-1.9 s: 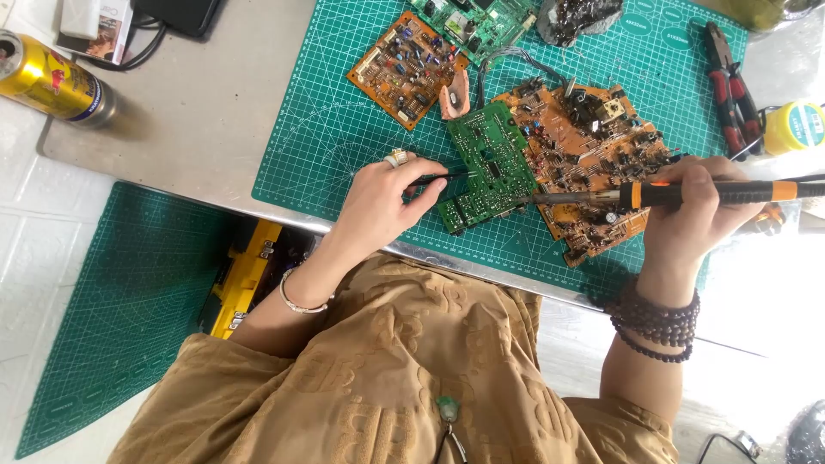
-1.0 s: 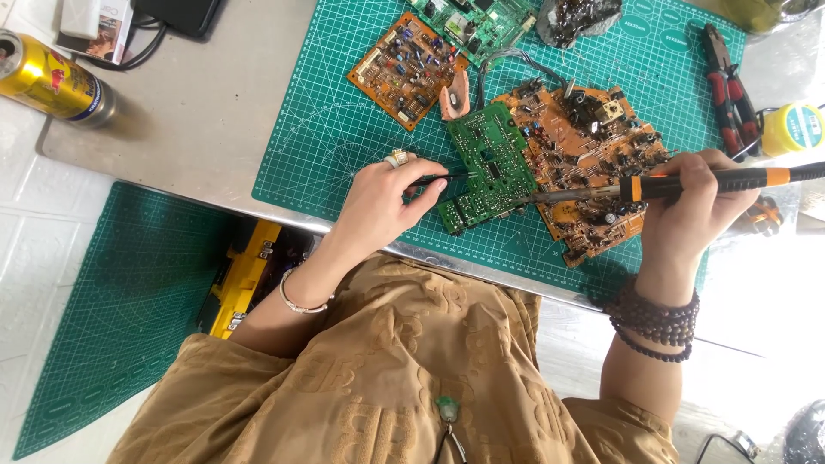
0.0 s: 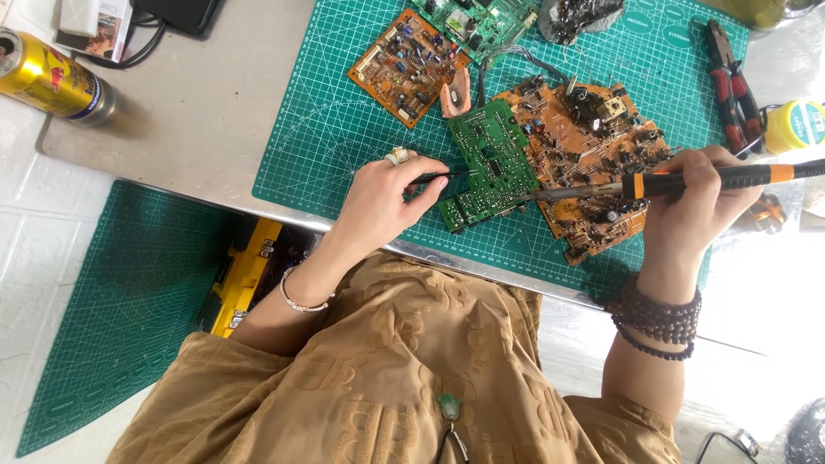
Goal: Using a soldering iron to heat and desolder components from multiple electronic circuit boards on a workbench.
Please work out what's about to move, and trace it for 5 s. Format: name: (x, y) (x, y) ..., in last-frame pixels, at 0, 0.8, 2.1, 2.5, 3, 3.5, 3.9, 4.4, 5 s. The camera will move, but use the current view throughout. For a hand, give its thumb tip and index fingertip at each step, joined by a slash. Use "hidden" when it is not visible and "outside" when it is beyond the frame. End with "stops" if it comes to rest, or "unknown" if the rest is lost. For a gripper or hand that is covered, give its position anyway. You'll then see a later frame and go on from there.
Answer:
black tweezers: (433, 177) (433, 177) (434, 176) (434, 177) (435, 178) (461, 198) stops
left hand: (446, 181)/(447, 171) (446, 182)/(447, 172) (446, 182)/(448, 172) (446, 182)/(447, 171) (447, 182)/(447, 173) (474, 199)/(478, 190) (479, 201)/(483, 192) stops
right hand: (694, 156)/(710, 165) (694, 158)/(692, 184) (696, 157)/(702, 176) (693, 156)/(692, 180) (691, 154)/(682, 172) (691, 152)/(681, 175) (690, 156)/(673, 177) (694, 153)/(697, 169) (693, 156)/(690, 180)

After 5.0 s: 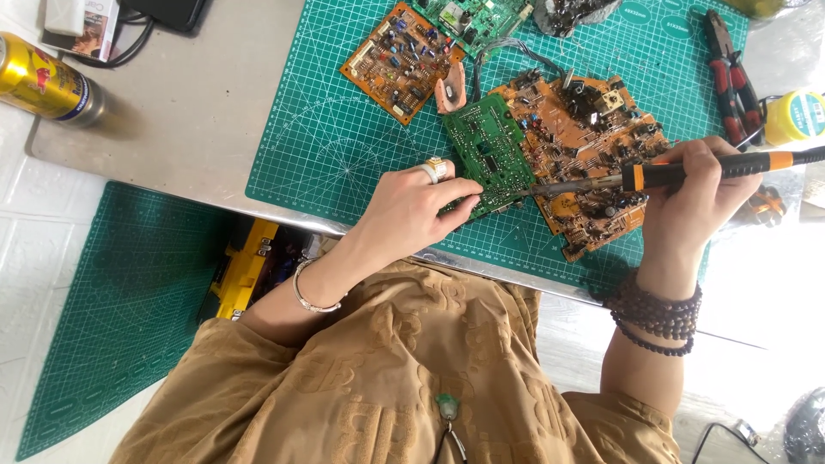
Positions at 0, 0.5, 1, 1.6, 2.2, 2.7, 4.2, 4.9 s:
right hand: (693, 149)/(689, 173) (689, 150)/(678, 174) (693, 149)/(688, 172) (692, 149)/(694, 168) (694, 149)/(685, 169) (698, 149)/(705, 162) (697, 151)/(689, 176) (697, 149)/(710, 159)

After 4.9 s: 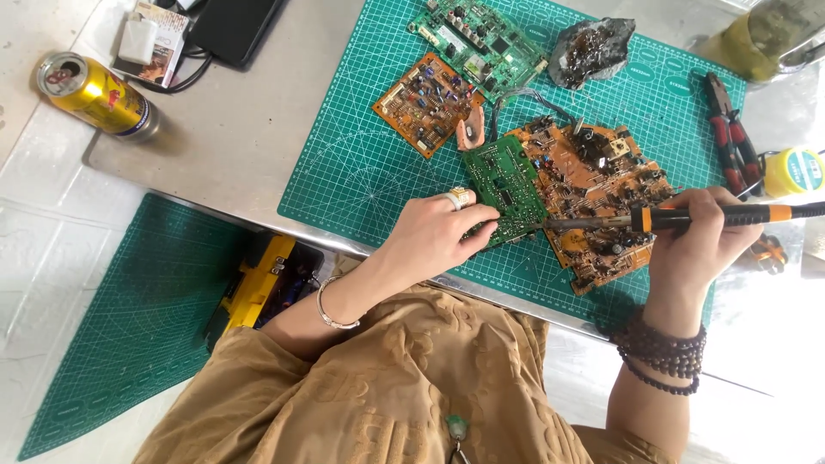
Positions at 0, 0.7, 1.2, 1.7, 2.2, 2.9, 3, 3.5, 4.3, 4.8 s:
right hand: (698, 194)/(710, 204) (695, 194)/(702, 209) (699, 194)/(705, 206) (694, 195)/(689, 218) (695, 196)/(682, 218) (698, 194)/(702, 208) (698, 193)/(697, 214) (698, 197)/(691, 219) (697, 194)/(708, 210) (696, 194)/(709, 208)

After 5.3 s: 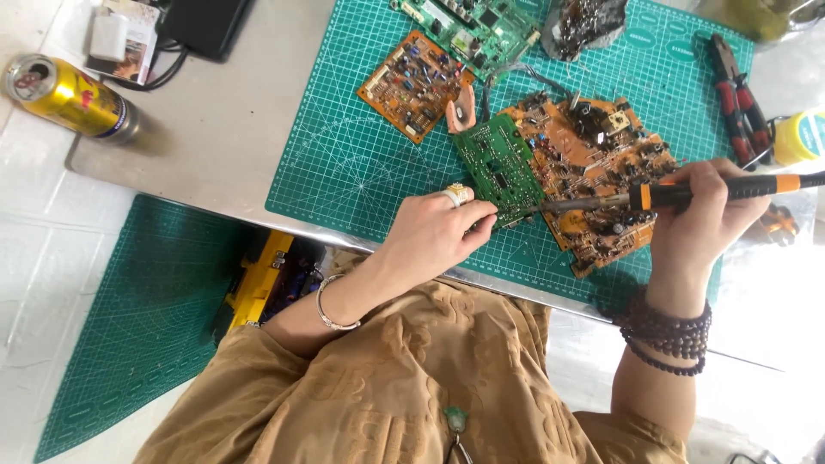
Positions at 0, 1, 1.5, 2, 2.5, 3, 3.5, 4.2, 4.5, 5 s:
right hand: (701, 168)/(702, 188) (700, 171)/(695, 196) (701, 171)/(687, 195) (705, 168)/(703, 190) (706, 169)/(697, 192) (706, 170)/(704, 192) (702, 169)/(701, 187) (699, 170)/(700, 192) (702, 168)/(716, 186) (702, 168)/(693, 192)

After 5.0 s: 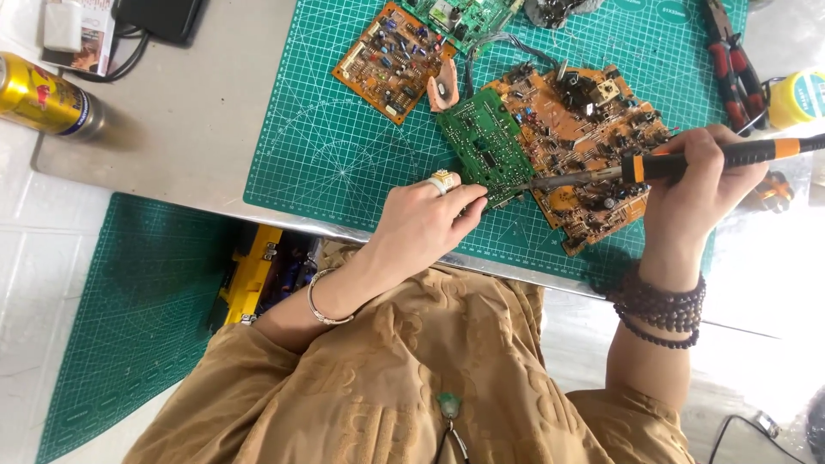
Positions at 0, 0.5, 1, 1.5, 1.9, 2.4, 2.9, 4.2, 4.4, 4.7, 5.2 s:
black and orange soldering iron: (664, 166) (665, 166) (670, 166) (668, 165) (669, 165) (672, 166) (675, 167) (680, 167) (681, 167) (674, 168) (673, 166)
black tweezers: (468, 205) (470, 206) (470, 204) (442, 201) (442, 198) stops
left hand: (481, 200)/(483, 191) (482, 200)/(484, 195) (481, 200)/(484, 194) (460, 196)/(465, 186) stops
right hand: (695, 137)/(686, 163) (699, 137)/(688, 164) (703, 137)/(710, 152) (699, 135)/(712, 155) (701, 136)/(706, 155) (706, 137)/(722, 149) (711, 137)/(724, 152) (715, 141)/(719, 155) (717, 139)/(723, 153) (709, 138)/(725, 150) (707, 138)/(712, 156)

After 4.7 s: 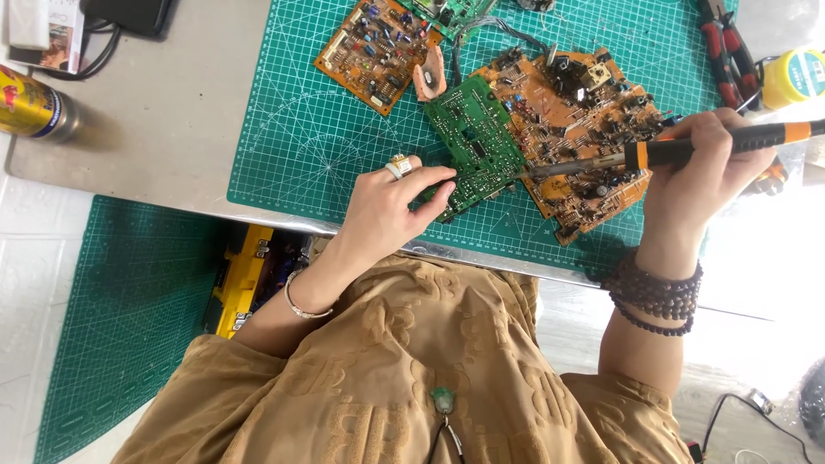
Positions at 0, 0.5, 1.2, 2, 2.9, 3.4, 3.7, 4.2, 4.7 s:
black and orange soldering iron: (668, 152) (666, 150) (668, 151) (664, 152) (660, 151) (657, 148) (644, 141) (648, 143) (660, 154)
black tweezers: (434, 187) (434, 186) (434, 186) (435, 187) (433, 188) (421, 171) stops
left hand: (452, 186)/(452, 174) (453, 185)/(452, 174) (454, 186)/(453, 174) (452, 186)/(452, 172) (452, 189)/(456, 175) (441, 173)/(443, 161) stops
right hand: (703, 120)/(719, 132) (701, 120)/(706, 138) (702, 122)/(710, 139) (703, 123)/(709, 135) (701, 121)/(713, 136) (701, 120)/(705, 132) (684, 112)/(661, 138) (689, 113)/(667, 140) (707, 125)/(707, 139)

